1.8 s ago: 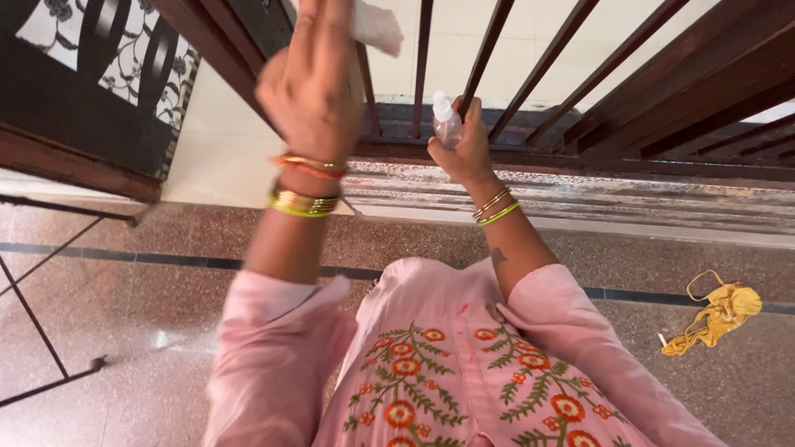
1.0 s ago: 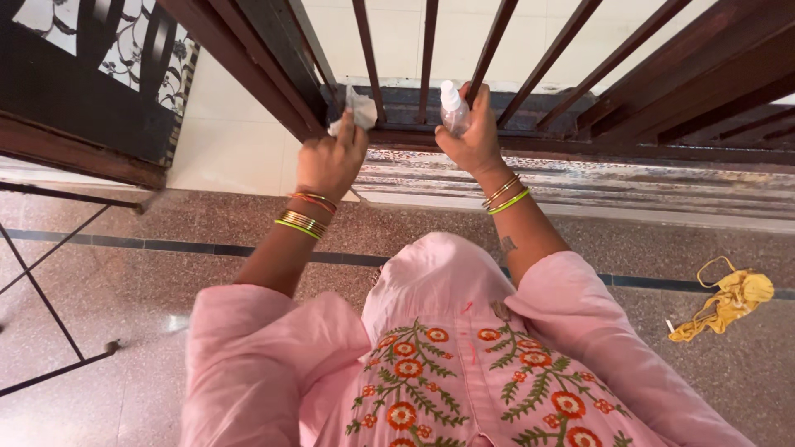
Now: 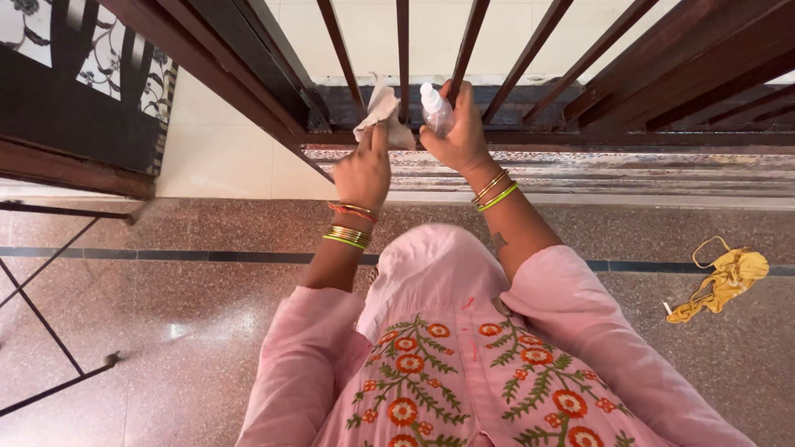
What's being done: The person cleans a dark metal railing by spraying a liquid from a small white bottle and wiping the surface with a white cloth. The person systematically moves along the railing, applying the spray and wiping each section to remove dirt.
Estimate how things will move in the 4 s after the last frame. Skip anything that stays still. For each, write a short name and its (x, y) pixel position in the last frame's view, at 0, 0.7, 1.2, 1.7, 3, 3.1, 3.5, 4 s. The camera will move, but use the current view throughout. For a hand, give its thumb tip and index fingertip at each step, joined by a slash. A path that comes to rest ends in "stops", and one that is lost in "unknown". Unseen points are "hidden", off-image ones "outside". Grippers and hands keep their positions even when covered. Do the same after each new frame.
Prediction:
small clear spray bottle with white nozzle: (436, 110) (437, 111) (435, 112) (436, 108) (516, 144) (506, 129) (493, 108) (498, 106)
white wiping cloth: (383, 114) (397, 34) (398, 22) (381, 121) (431, 127) (433, 124) (441, 109) (443, 117)
left hand: (378, 143)/(378, 123) (380, 43)/(379, 23) (360, 29)/outside (388, 133)/(384, 122) (424, 133)/(431, 115) (429, 133)/(434, 114) (439, 98)/(436, 81) (436, 137)/(439, 108)
right hand: (425, 126)/(442, 96) (426, 126)/(445, 97) (425, 125)/(441, 97) (426, 122)/(443, 94) (500, 147)/(524, 99) (491, 139)/(528, 79) (480, 125)/(499, 92) (483, 124)/(506, 90)

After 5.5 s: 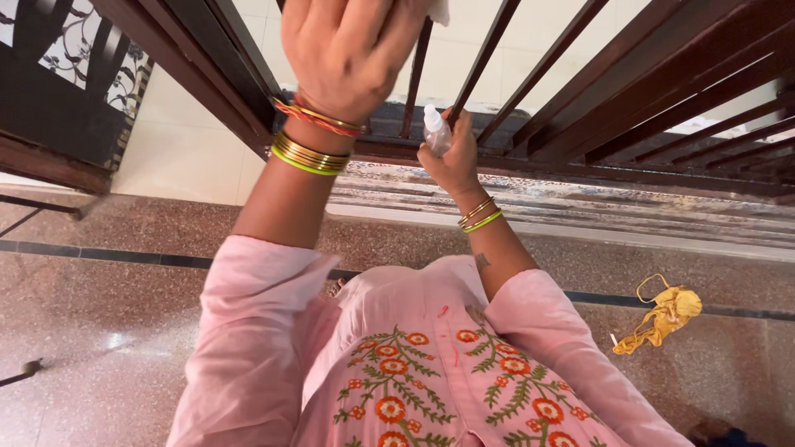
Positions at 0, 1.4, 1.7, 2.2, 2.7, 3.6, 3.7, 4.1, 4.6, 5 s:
small clear spray bottle with white nozzle: (436, 132) (432, 167) (398, 233) (387, 222) (325, 227) (327, 234) (332, 234) (320, 235) (239, 227) (211, 221)
white wiping cloth: (437, 11) (397, 196) (407, 186) (429, 166) (458, 138) (459, 127) (455, 131) (431, 140) (405, 123) (416, 119)
left hand: (401, 10)/outside (378, 194)/(382, 187) (386, 222)/(391, 204) (406, 240)/(397, 211) (347, 237)/(332, 209) (348, 239)/(331, 216) (351, 243)/(335, 218) (338, 243)/(324, 217) (260, 236)/(241, 211) (235, 228)/(218, 205)
right hand: (425, 143)/(444, 118) (420, 185)/(457, 127) (389, 254)/(386, 193) (381, 246)/(398, 190) (462, 144)/(474, 136) (458, 144)/(452, 132) (451, 151)/(445, 138) (435, 150)/(436, 129) (414, 135)/(417, 118) (420, 137)/(425, 123)

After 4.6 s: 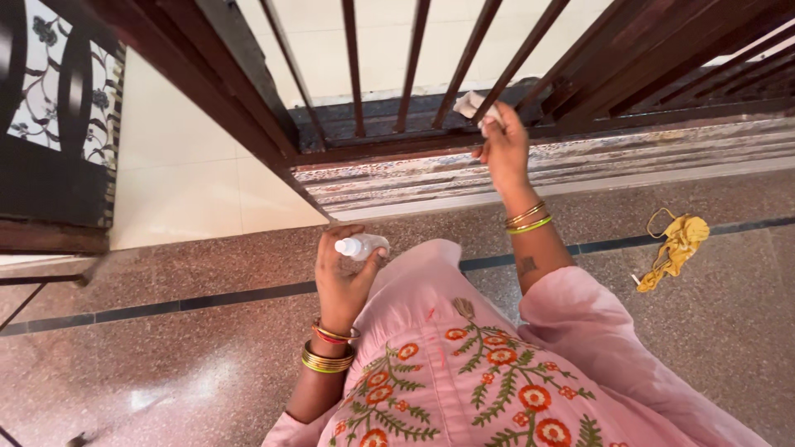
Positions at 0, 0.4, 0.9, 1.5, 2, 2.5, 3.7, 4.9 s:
small clear spray bottle with white nozzle: (360, 247) (333, 247) (412, 145) (410, 127) (402, 123) (405, 123) (417, 125) (413, 128)
white wiping cloth: (475, 108) (480, 102) (478, 113) (480, 106) (485, 104) (502, 105) (620, 3) outside
left hand: (381, 251)/(360, 230) (357, 249)/(336, 230) (416, 161)/(406, 122) (428, 118)/(401, 100) (420, 118)/(398, 102) (419, 127)/(402, 114) (431, 127)/(410, 113) (427, 127)/(406, 114)
right hand: (488, 118)/(485, 101) (489, 119)/(489, 104) (488, 133)/(490, 111) (488, 129)/(492, 106) (492, 122)/(496, 112) (515, 123)/(517, 107) outside outside

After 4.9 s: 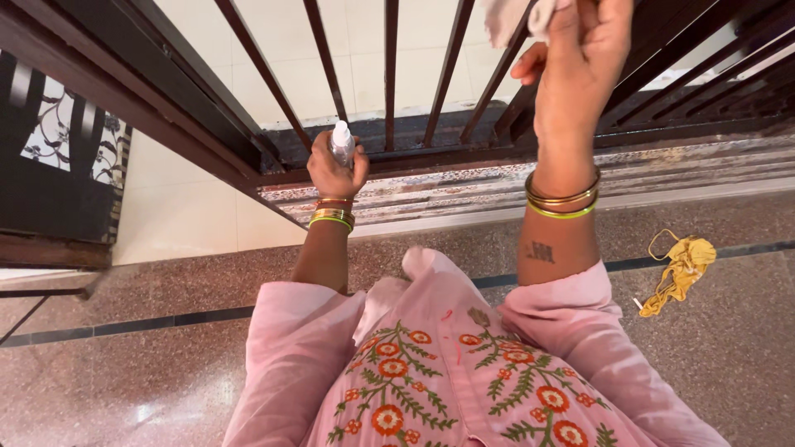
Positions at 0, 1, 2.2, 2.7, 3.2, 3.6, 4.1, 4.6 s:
white wiping cloth: (514, 19) (492, 30) (450, 135) (479, 127) (490, 126) (499, 124) (592, 65) (581, 28)
right hand: outside outside/(514, 32) (455, 133)/(463, 122) (478, 141)/(487, 117) unknown

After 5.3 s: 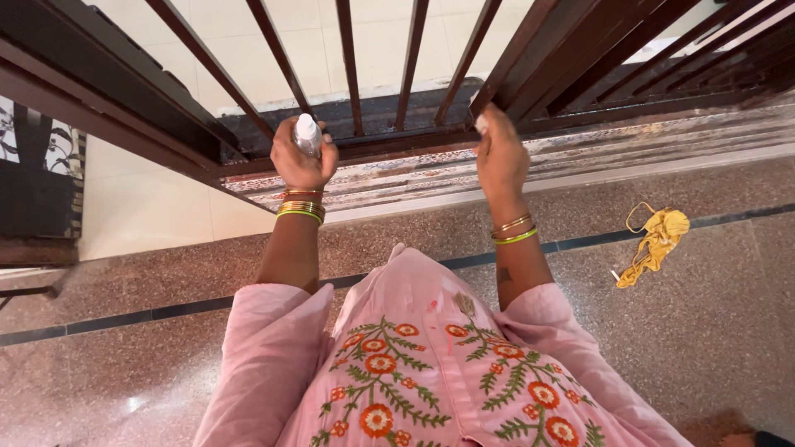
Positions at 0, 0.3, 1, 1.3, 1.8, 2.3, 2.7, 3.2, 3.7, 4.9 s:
white wiping cloth: (479, 114) (471, 92) (458, 130) (449, 138) (446, 105) (443, 143) (443, 132) (447, 114) (443, 139) (443, 119)
right hand: (482, 130)/(483, 105) (472, 130)/(476, 97) (452, 165)/(453, 138) (432, 164)/(446, 127) (421, 153)/(439, 127) (430, 179)/(449, 125) (428, 177)/(446, 124) (423, 167)/(443, 123) (434, 180)/(449, 123) (451, 145)/(458, 129)

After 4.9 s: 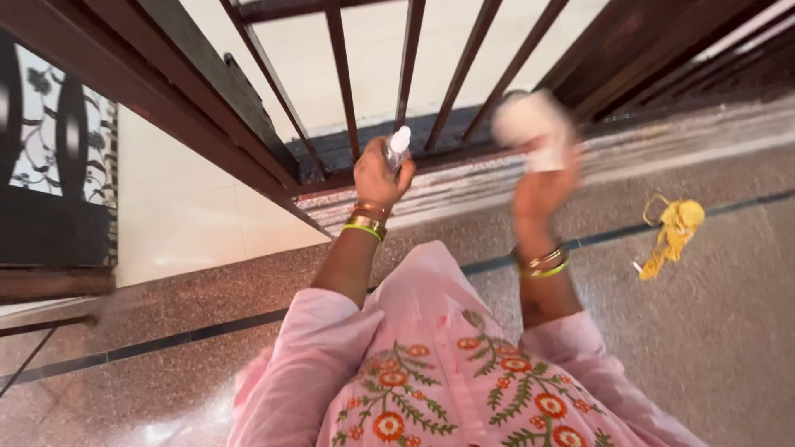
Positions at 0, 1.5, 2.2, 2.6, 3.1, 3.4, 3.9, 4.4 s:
small clear spray bottle with white nozzle: (395, 149) (407, 136) (404, 141) (408, 137) stops
white wiping cloth: (533, 127) (643, 22) (596, 18) (519, 100) (556, 25) (496, 101) (504, 54) (463, 116)
right hand: (542, 150)/(548, 135) (653, 53)/(670, 7) (599, 11)/outside (520, 106)/(543, 85) (508, 79)/(534, 50) (494, 121)/(510, 97) (505, 86)/(513, 71) (471, 140)/(467, 106)

